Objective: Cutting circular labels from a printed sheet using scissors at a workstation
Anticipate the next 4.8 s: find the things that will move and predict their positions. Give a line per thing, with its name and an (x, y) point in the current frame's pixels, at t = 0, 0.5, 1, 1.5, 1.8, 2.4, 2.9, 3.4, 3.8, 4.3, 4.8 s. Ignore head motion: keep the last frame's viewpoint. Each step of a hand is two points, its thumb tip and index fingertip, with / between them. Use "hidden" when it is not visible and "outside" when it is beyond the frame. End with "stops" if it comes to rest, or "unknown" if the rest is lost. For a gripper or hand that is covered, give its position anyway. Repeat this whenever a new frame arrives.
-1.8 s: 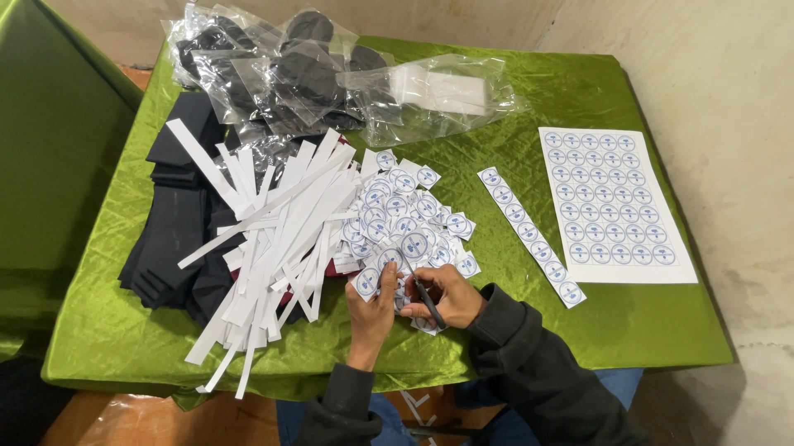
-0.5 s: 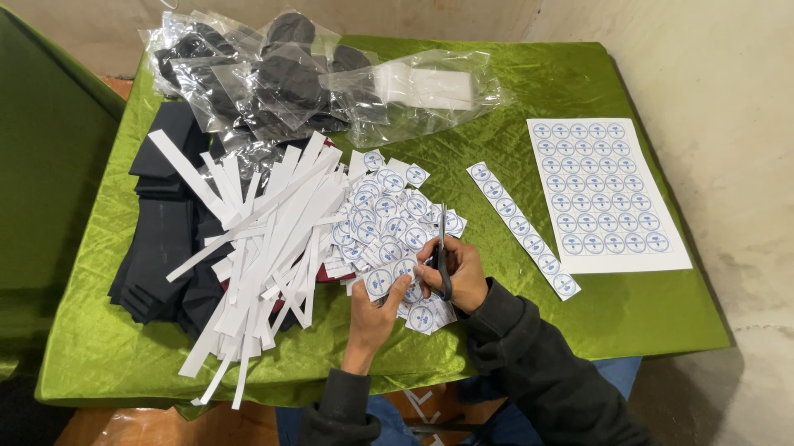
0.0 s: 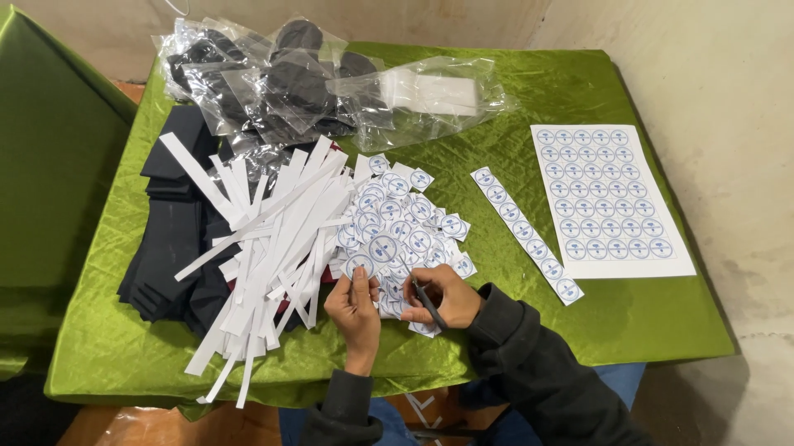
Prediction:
black-handled scissors: (423, 296) (419, 298) (417, 296) (417, 294) (417, 295) (426, 274) (537, 230) (529, 227) (512, 231) (524, 226) (416, 253)
short strip of labels: (370, 258) (394, 260) (394, 258) (396, 259) (397, 260) (386, 268) hidden hidden hidden hidden hidden
long strip of labels: (525, 234) (525, 234) (525, 234) (525, 234) (525, 234) (525, 234) (519, 230) (507, 233) (498, 239) (504, 240) (392, 281)
left hand: (358, 269)/(377, 286) (381, 269)/(394, 289) (381, 270)/(393, 289) (384, 267)/(394, 291) (385, 269)/(395, 292) (386, 267)/(394, 293) (390, 269)/(388, 302) (376, 268)/(391, 301) (377, 269)/(390, 298) (382, 271)/(391, 297) (427, 294)/(413, 320)
right hand: (398, 315)/(405, 300) (396, 319)/(403, 306) (397, 316)/(402, 301) (398, 315)/(402, 298) (399, 315)/(403, 298) (402, 295)/(409, 280) (522, 248)/(544, 234) (527, 245)/(537, 230) (499, 249)/(516, 232) (507, 240)/(518, 230) (403, 280)/(407, 258)

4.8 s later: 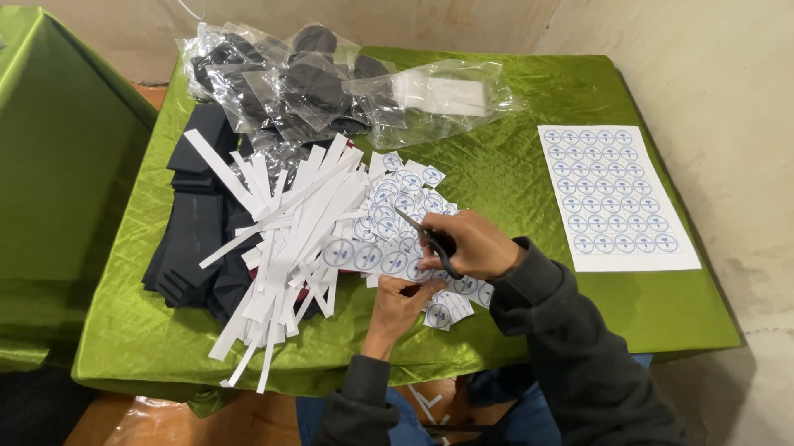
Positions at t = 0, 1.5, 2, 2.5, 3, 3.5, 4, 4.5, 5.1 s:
black-handled scissors: (431, 240) (436, 272) (435, 276) (436, 276) (432, 272) (432, 271) (452, 247) (441, 271) (433, 278)
long strip of labels: (409, 265) (358, 284) (360, 284) (359, 284) (357, 284) (348, 292) (356, 286) (344, 280) (370, 278)
left hand: (441, 281)/(428, 306) (397, 255)/(416, 273) (403, 259)/(412, 273) (404, 259)/(410, 271) (404, 259)/(409, 273) (406, 261)/(413, 279) (418, 263)/(422, 283) (362, 258)/(396, 278) (400, 258)/(415, 282)
right hand: (419, 266)/(422, 245) (418, 295)/(422, 281) (417, 298)/(421, 285) (416, 299)/(421, 285) (416, 297)/(423, 284) (418, 296)/(424, 284) (427, 261)/(437, 251) (423, 291)/(424, 278) (415, 304)/(420, 288)

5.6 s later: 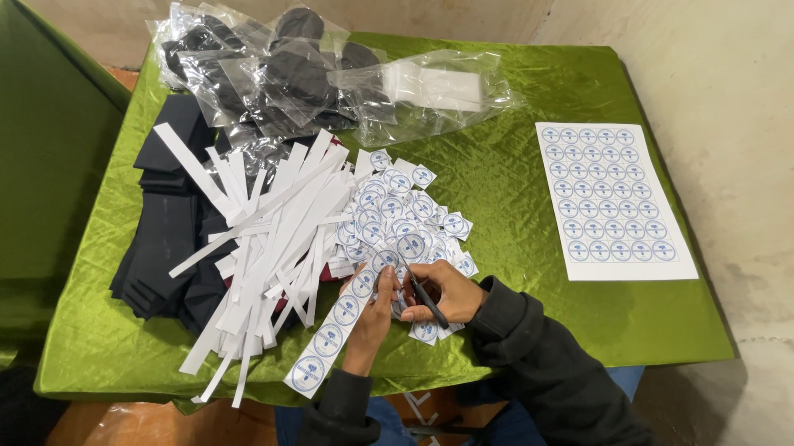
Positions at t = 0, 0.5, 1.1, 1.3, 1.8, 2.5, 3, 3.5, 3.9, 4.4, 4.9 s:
black-handled scissors: (421, 291) (420, 291) (420, 291) (420, 289) (420, 285) (439, 259) (425, 289) stops
long strip of labels: (352, 299) (351, 299) (352, 300) (351, 300) (352, 304) (352, 307) (329, 287) (359, 284) stops
left hand: (386, 261)/(395, 287) (387, 264)/(398, 289) (385, 261)/(393, 289) (385, 261)/(393, 290) (392, 262)/(397, 292) (411, 271)/(411, 290) (339, 270)/(372, 292) (376, 268)/(398, 295) (389, 265)/(398, 294) (393, 262)/(400, 291) (397, 259)/(402, 291)
right hand: (402, 318)/(405, 300) (400, 318)/(406, 300) (400, 315)/(410, 300) (401, 316)/(409, 298) (401, 312)/(405, 293) (413, 273)/(421, 260) (405, 318)/(407, 303) (401, 320)/(406, 303) stops

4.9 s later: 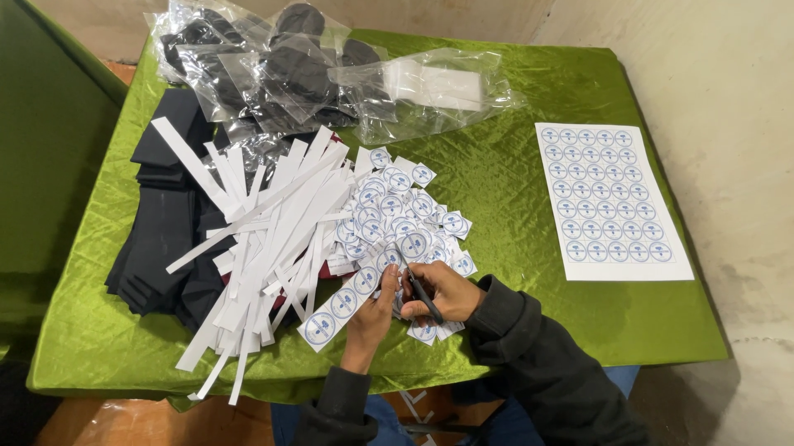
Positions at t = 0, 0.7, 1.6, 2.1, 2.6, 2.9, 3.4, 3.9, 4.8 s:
black-handled scissors: (418, 287) (439, 258) (422, 290) (421, 285) (422, 285) (423, 285) (424, 284) (449, 249) (420, 283)
long strip of labels: (363, 284) (361, 291) (370, 263) (374, 262) (373, 263) (366, 271) (368, 271) (384, 268) (387, 255)
left hand: (397, 256)/(402, 289) (408, 261)/(409, 294) (373, 271)/(398, 278) (378, 269)/(401, 268) (382, 267)/(401, 279) (386, 268)/(403, 282) (391, 268)/(404, 284) (398, 273)/(410, 292) (385, 265)/(402, 275)
right hand: (398, 313)/(407, 298) (410, 274)/(422, 264) (400, 316)/(405, 298) (400, 310)/(406, 296) (402, 309)/(413, 295) (401, 306)/(413, 294) (400, 304)/(414, 292) (421, 260)/(432, 255) (399, 307)/(405, 293)

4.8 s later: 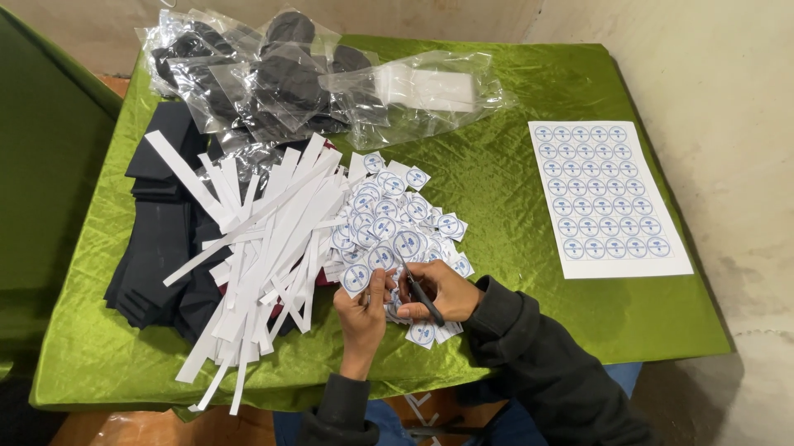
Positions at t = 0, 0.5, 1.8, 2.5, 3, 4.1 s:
black-handled scissors: (416, 287) (415, 289) (419, 272) (414, 294) stops
left hand: (379, 271)/(397, 280) (385, 271)/(398, 277) (388, 270)/(401, 284) (355, 269)/(378, 291) (361, 266)/(384, 292) (378, 269)/(395, 285)
right hand: (395, 312)/(401, 298) (395, 311)/(402, 297) (398, 296)/(409, 284) (398, 322)/(400, 306) (398, 326)/(401, 309) (393, 316)/(403, 302)

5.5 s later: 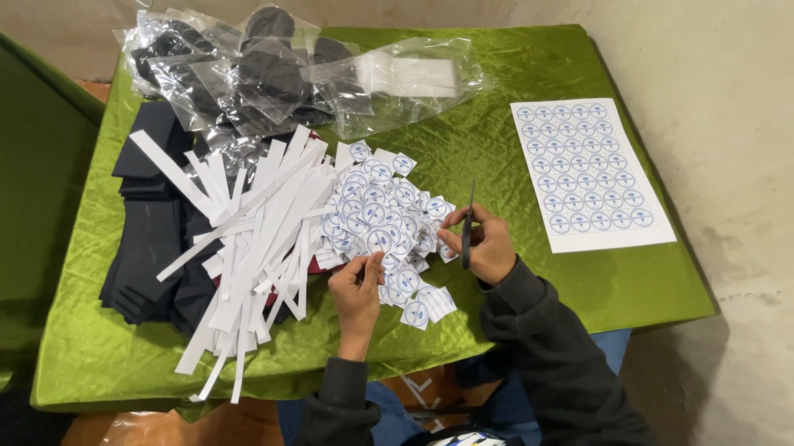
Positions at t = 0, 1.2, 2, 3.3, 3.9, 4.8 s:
black-handled scissors: (468, 229) (498, 272) (527, 199) (466, 358) (458, 360) (446, 352)
printed sheet of round labels: (588, 173) (492, 195) (450, 184) (270, 207) (269, 224) (247, 218)
left hand: (375, 249)/(384, 273) (488, 243)/(474, 243) (424, 280)/(416, 253) (279, 329)/(257, 300) (280, 342)/(258, 313) (275, 350)/(254, 324)
right hand: (438, 233)/(451, 226) (517, 286)/(511, 273) (493, 201)/(510, 202) (442, 388)/(436, 357) (438, 393)/(427, 363) (426, 390)/(424, 363)

